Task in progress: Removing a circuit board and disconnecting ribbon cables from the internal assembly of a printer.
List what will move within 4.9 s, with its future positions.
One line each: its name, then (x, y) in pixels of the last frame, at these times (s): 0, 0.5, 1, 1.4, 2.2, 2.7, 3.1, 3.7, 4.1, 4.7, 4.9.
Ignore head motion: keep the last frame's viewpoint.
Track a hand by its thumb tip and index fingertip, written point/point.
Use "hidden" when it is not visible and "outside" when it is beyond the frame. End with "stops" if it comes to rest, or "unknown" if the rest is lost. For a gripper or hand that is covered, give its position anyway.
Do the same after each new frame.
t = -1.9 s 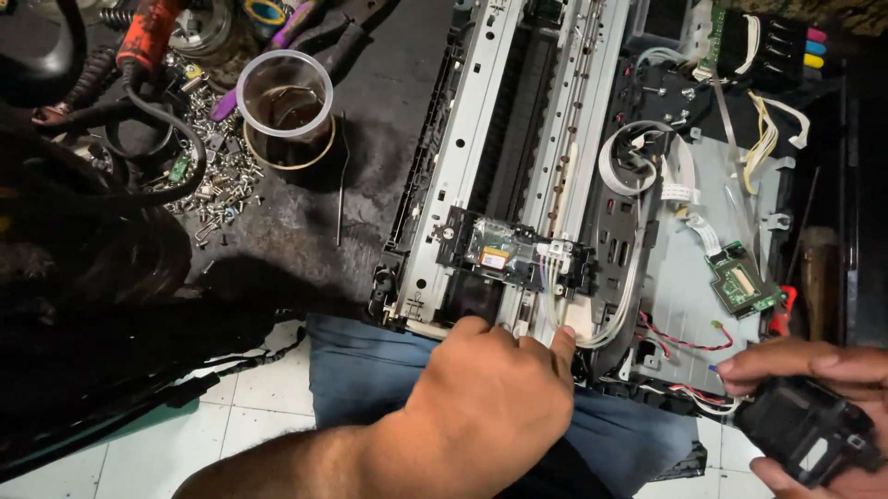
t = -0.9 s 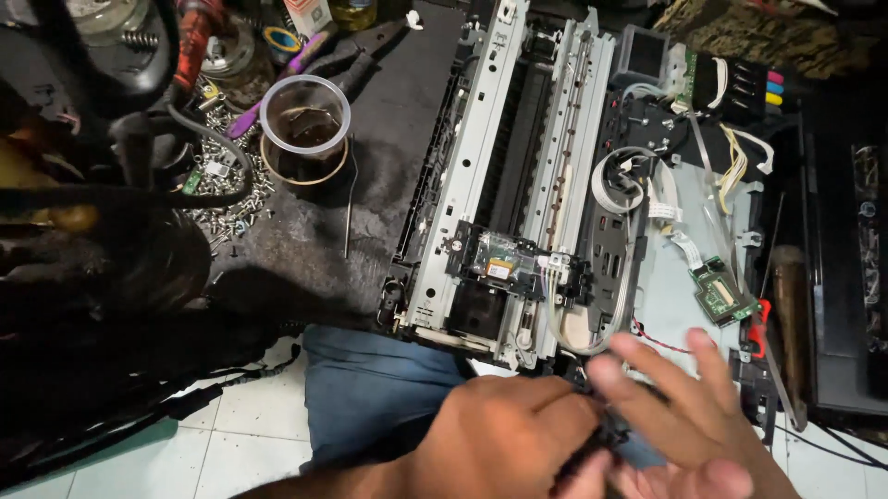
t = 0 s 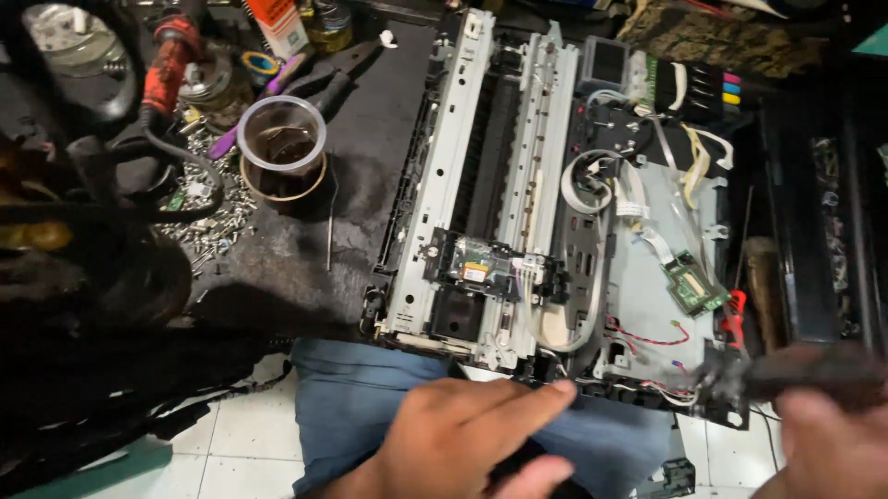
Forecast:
black plastic cover: (798, 374) (653, 294) (642, 295) (642, 295) (642, 295) (642, 295) (642, 295) (642, 295) hidden hidden hidden
small green circuit board with ribbon cable: (692, 286) (695, 283) (698, 280) (685, 280) (672, 206) (748, 228) (703, 200) (502, 183) (510, 214) (506, 246) (505, 254)
left hand: (567, 462)/(565, 389) (502, 455)/(523, 443) (521, 451)/(537, 446) (533, 463)/(543, 457) (466, 421)/(480, 394) (584, 246)/(603, 157) (768, 275)/(696, 140) (506, 196)/(494, 142) (512, 226)/(503, 169) (513, 296)/(546, 250) (497, 276)/(537, 263)
right hand: (788, 373)/(801, 348) (655, 269)/(616, 254) (690, 310)/(675, 239) (680, 263)/(671, 254) (684, 202)/(696, 187) (767, 213)/(774, 212) (733, 205)/(733, 216) (643, 222)/(625, 182) (535, 345)/(532, 281) (587, 277)/(575, 232) (553, 294)/(565, 219)

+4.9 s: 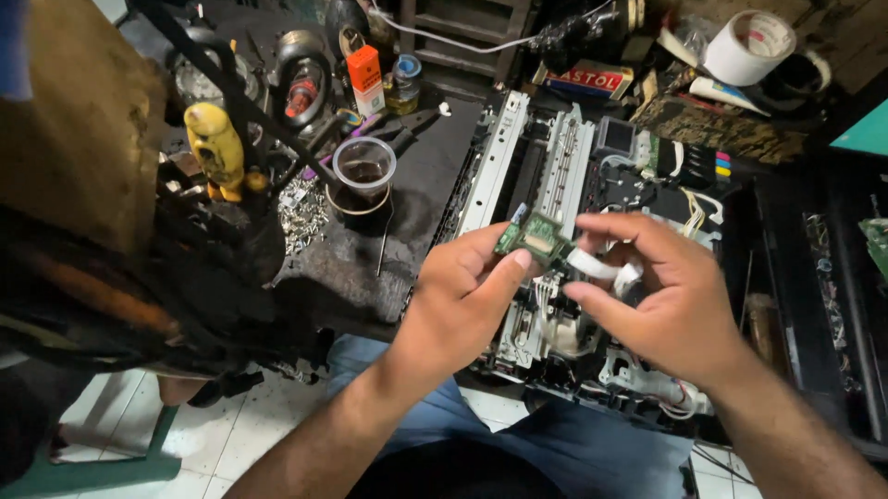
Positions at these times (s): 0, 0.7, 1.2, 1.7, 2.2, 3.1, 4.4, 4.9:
small green circuit board with ribbon cable: (534, 238) (566, 228) (557, 242) (512, 265) (498, 266) (500, 257) (510, 269) (494, 256)
left hand: (528, 249)/(557, 247) (539, 285)/(553, 229) (476, 283)/(480, 286) (464, 304)/(486, 298) (486, 337)/(493, 283) (450, 269)/(471, 271) (488, 292)/(480, 268) (470, 272)/(461, 268)
right hand: (569, 283)/(579, 224) (583, 266)/(595, 209) (577, 273)/(573, 244) (533, 291)/(528, 270) (521, 292)/(514, 274) (535, 304)/(519, 278) (601, 306)/(584, 271) (521, 329)/(504, 268)

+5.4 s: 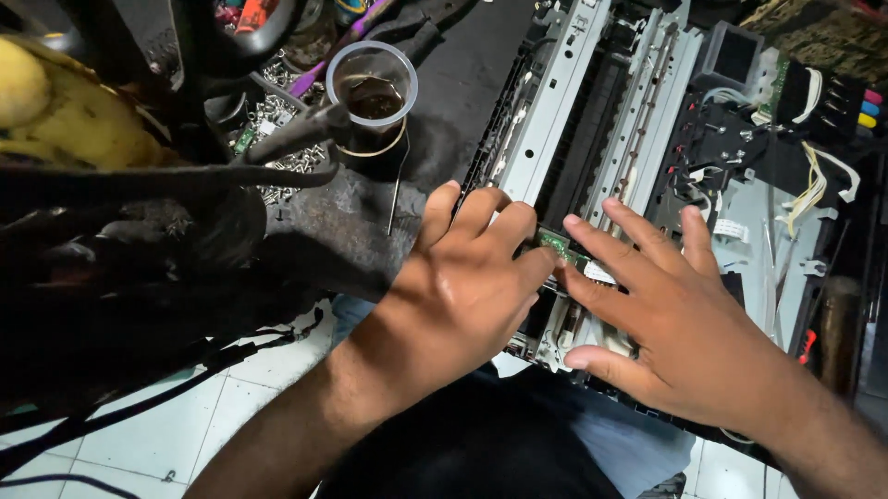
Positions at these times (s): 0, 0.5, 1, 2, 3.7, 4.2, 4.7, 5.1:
small green circuit board with ribbon cable: (554, 251) (556, 251) (569, 255) hidden (575, 274) (571, 274) (571, 286) (582, 271)
left hand: (525, 272)/(525, 264) (534, 262)/(524, 265) (527, 253)/(529, 252) (529, 261)/(528, 267) (540, 279)/(554, 247) (546, 293)/(547, 252) (535, 299)/(549, 268) (512, 242)/(543, 250)
right hand: (569, 362)/(565, 283) (562, 372)/(567, 283) (554, 376)/(565, 275) (581, 283)/(582, 277) unknown

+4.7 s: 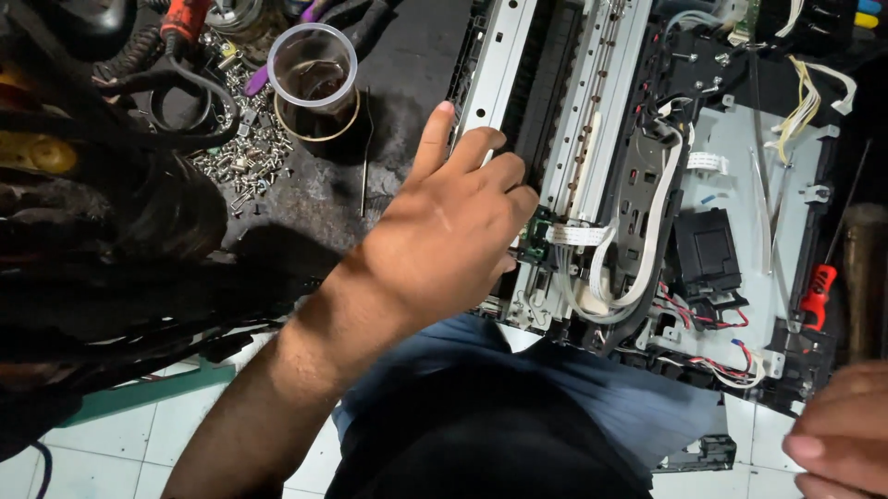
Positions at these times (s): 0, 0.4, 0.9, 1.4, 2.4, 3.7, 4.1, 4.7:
small green circuit board with ribbon cable: (534, 237) (540, 218) (522, 209) (516, 274) (569, 48) (501, 270) stops
left hand: (501, 255)/(511, 221) (463, 197)/(501, 204) (363, 386)/(374, 371) (377, 353)/(380, 323) (380, 356)/(382, 324) (379, 350)/(382, 322) (388, 358)/(403, 350) (582, 294)/(597, 258)
right hand: (783, 470)/(787, 432) (806, 406)/(784, 373) (516, 257)/(520, 170) (501, 314)/(507, 244) (555, 79)/(559, 14) (526, 268)/(498, 254) (617, 283)/(581, 213) (612, 331)/(632, 321)

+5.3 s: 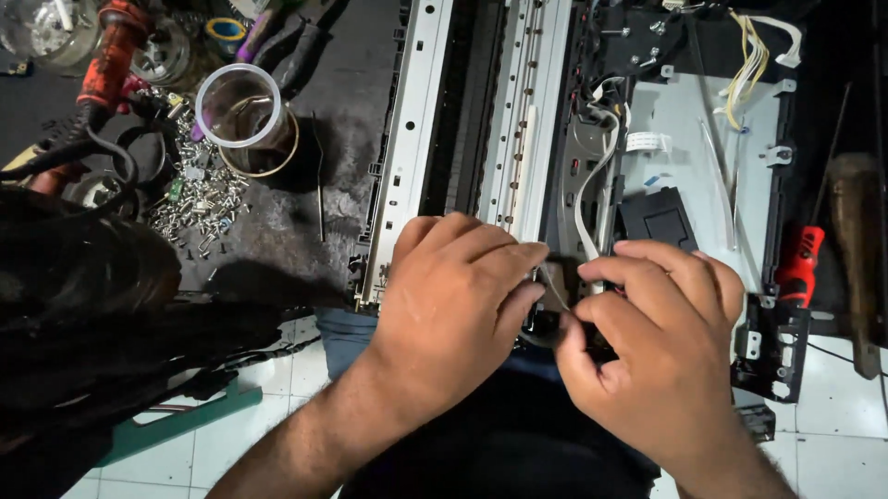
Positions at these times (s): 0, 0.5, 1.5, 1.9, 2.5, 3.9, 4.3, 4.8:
open printer chassis: (576, 152) (576, 152) (576, 152) (576, 152) (573, 162) (561, 193) (571, 155) (590, 156)
left hand: (535, 287)/(539, 251) (509, 288)/(525, 268) (428, 269)/(401, 194) (475, 167)/(434, 90) (436, 68)/(407, 49) outside outside outside
right hand: (579, 306)/(589, 331) (555, 311)/(574, 342) (849, 370)/(863, 320) outside/(852, 235) (847, 169)/(771, 143) (734, 495)/(695, 387) (692, 452)/(670, 355) (675, 425)/(633, 351)

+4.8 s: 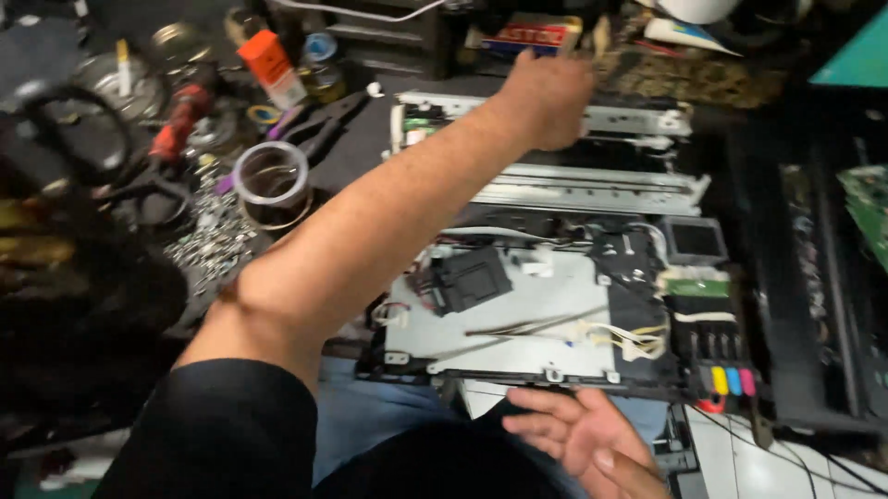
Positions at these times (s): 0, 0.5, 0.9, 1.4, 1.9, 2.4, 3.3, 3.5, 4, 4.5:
left hand: (576, 118)/(582, 97) (376, 211)/(378, 191) (408, 208)/(390, 200) (405, 200)/(393, 202) (395, 194)/(393, 195) (394, 191)/(396, 193) (399, 197)/(404, 200) (400, 198)/(398, 204) (408, 194)/(391, 205) (388, 187)/(395, 190)
right hand: (599, 450)/(567, 388) (747, 467)/(717, 446) (461, 218)/(456, 200) (435, 195)/(437, 200) (444, 207)/(448, 202) (435, 198)/(440, 207) (428, 199)/(426, 196) (425, 197)/(421, 193) (427, 196)/(426, 195) (444, 198)/(437, 189)

